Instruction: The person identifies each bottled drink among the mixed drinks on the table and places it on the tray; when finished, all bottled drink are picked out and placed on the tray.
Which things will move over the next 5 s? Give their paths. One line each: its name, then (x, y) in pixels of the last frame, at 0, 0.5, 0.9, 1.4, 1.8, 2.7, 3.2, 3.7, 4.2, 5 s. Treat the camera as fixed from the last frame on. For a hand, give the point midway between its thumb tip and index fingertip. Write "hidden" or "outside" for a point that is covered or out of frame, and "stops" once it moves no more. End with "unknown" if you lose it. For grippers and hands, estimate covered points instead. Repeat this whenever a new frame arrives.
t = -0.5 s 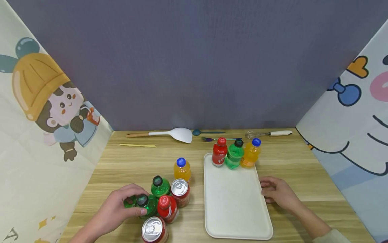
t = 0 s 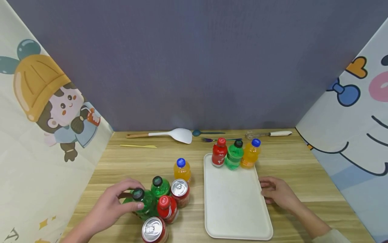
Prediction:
green soda bottle with black cap: (145, 204) (140, 198) (135, 186) (141, 170) (164, 160) (217, 156) (236, 160) (247, 167) (251, 173) (255, 176)
left hand: (144, 200) (137, 189) (128, 179) (134, 159) (163, 149) (225, 145) (246, 151) (259, 158) (262, 166) (266, 169)

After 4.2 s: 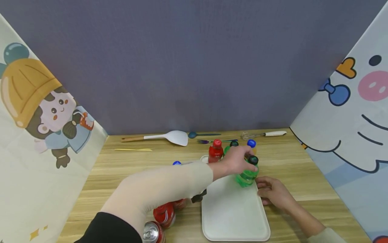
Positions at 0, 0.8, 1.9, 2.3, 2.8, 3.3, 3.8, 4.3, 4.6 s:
left hand: (258, 167) (262, 170) (262, 166) (259, 166) (227, 159) (203, 161) (174, 164) (160, 177) (158, 184)

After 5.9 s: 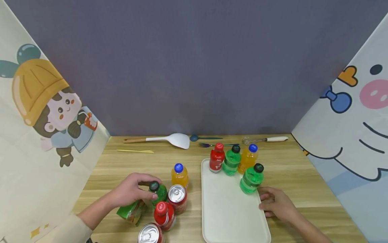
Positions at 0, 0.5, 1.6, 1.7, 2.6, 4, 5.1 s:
green soda bottle with black cap: (158, 193) (156, 190) (156, 162) (160, 160) (210, 163) (235, 180) (234, 179)
left hand: (160, 192) (156, 186) (152, 152) (156, 151) (215, 156) (245, 174) (243, 172)

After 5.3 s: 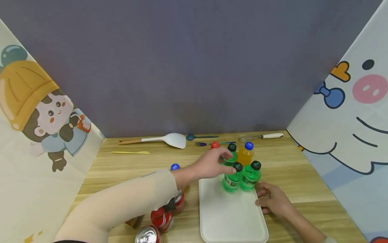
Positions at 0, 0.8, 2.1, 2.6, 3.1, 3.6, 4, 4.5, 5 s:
orange soda bottle with blue cap: (175, 169) (175, 169) (177, 176) (177, 177) (176, 173) (181, 163) (196, 162) (211, 170) (215, 175)
left hand: (237, 166) (200, 154) (181, 174) (181, 174) (179, 169) (185, 156) (200, 155) (218, 164) (221, 169)

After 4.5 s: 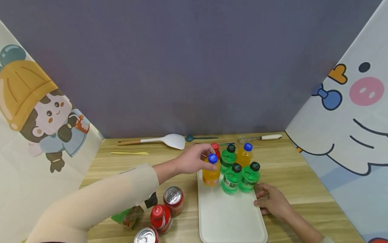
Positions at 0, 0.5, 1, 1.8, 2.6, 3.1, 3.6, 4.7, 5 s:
left hand: (217, 165) (221, 170) (221, 171) (216, 167) (181, 174) (167, 196) (166, 212) (165, 217) (169, 213)

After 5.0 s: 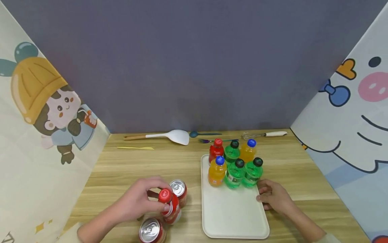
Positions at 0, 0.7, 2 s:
red cola bottle: (169, 206) (203, 193) (232, 202)
left hand: (172, 204) (206, 190) (240, 201)

